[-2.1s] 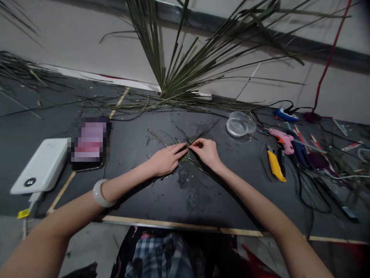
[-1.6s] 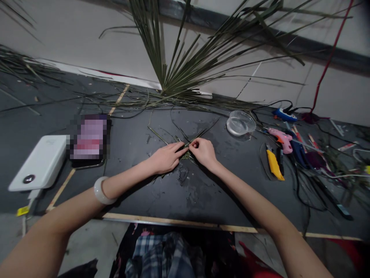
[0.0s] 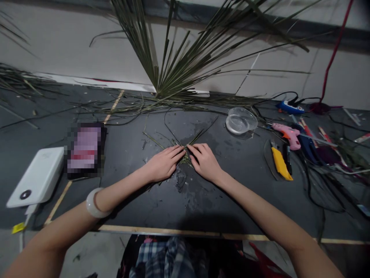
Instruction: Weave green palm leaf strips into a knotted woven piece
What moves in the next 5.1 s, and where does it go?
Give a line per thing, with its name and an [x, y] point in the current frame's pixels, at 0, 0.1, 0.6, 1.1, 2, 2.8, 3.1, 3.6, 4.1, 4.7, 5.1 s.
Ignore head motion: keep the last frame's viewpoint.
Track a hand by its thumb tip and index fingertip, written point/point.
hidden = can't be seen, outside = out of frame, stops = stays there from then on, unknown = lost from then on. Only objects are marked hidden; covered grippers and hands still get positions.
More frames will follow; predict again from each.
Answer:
left hand: [175, 163]/[185, 152] [176, 163]/[185, 152] [176, 162]/[184, 149] [174, 156]/[179, 145] [181, 147]/[180, 145] [181, 138]/[179, 131] [185, 137]/[184, 134] [194, 139]/[192, 137] [190, 141]/[194, 137] [184, 137]/[187, 137] [191, 141]/[193, 139]

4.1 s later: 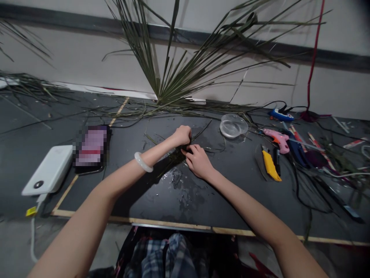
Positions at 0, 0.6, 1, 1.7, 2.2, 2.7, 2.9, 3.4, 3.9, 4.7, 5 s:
left hand: [186, 143]/[190, 139] [181, 139]/[183, 139] [186, 142]/[189, 141] [181, 141]/[184, 139] [175, 156]/[180, 147] [175, 157]/[178, 147] [174, 153]/[178, 146] [176, 144]/[176, 145] [174, 140]/[177, 138] [175, 158]/[180, 148] [173, 142]/[178, 140]

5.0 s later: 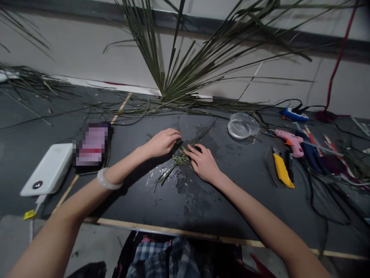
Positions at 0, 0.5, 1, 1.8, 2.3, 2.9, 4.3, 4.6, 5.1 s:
left hand: [177, 142]/[183, 140] [180, 143]/[180, 143] [179, 145]/[170, 140] [182, 159]/[185, 149] [180, 160]/[186, 148] [181, 161]/[182, 138] [182, 147]/[184, 148] [184, 147]/[186, 142] [185, 148]/[188, 140]

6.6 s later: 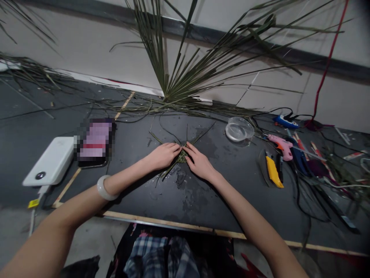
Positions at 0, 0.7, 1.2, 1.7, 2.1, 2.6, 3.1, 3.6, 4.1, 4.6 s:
left hand: [175, 155]/[182, 150] [174, 156]/[183, 150] [175, 156]/[183, 151] [176, 156]/[182, 150] [175, 157]/[183, 150] [174, 156]/[183, 149] [173, 156]/[182, 149] [174, 155]/[181, 146] [174, 156]/[181, 147] [174, 153]/[180, 142]
right hand: [186, 157]/[181, 147] [182, 141]/[182, 139] [182, 142]/[182, 143] [185, 146]/[185, 145] [181, 145]/[180, 141] [181, 143]/[181, 138] [184, 139]/[184, 138] [187, 140]/[187, 139] [187, 153]/[180, 145] [185, 155]/[179, 148]

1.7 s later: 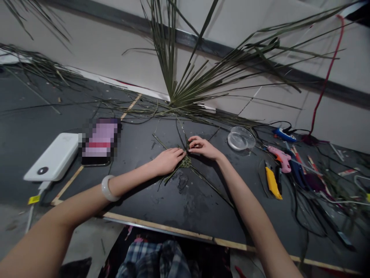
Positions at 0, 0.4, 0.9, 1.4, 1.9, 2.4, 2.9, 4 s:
left hand: [179, 160]/[186, 155] [178, 161]/[186, 155] [177, 160]/[186, 154] [177, 160]/[185, 153] [177, 159]/[184, 151] [177, 159]/[185, 151] [178, 157]/[184, 146] [179, 158]/[183, 151]
right hand: [189, 151]/[189, 150] [184, 149]/[183, 146] [185, 148]/[185, 142] [188, 144]/[188, 143] [191, 145]/[191, 144] [191, 158]/[184, 149] [189, 160]/[182, 152] [188, 159]/[184, 151]

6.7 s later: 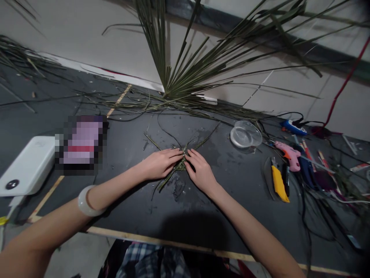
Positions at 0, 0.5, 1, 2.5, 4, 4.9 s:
left hand: [176, 164]/[184, 158] [175, 163]/[182, 159] [176, 162]/[185, 149] [175, 162]/[183, 156] stops

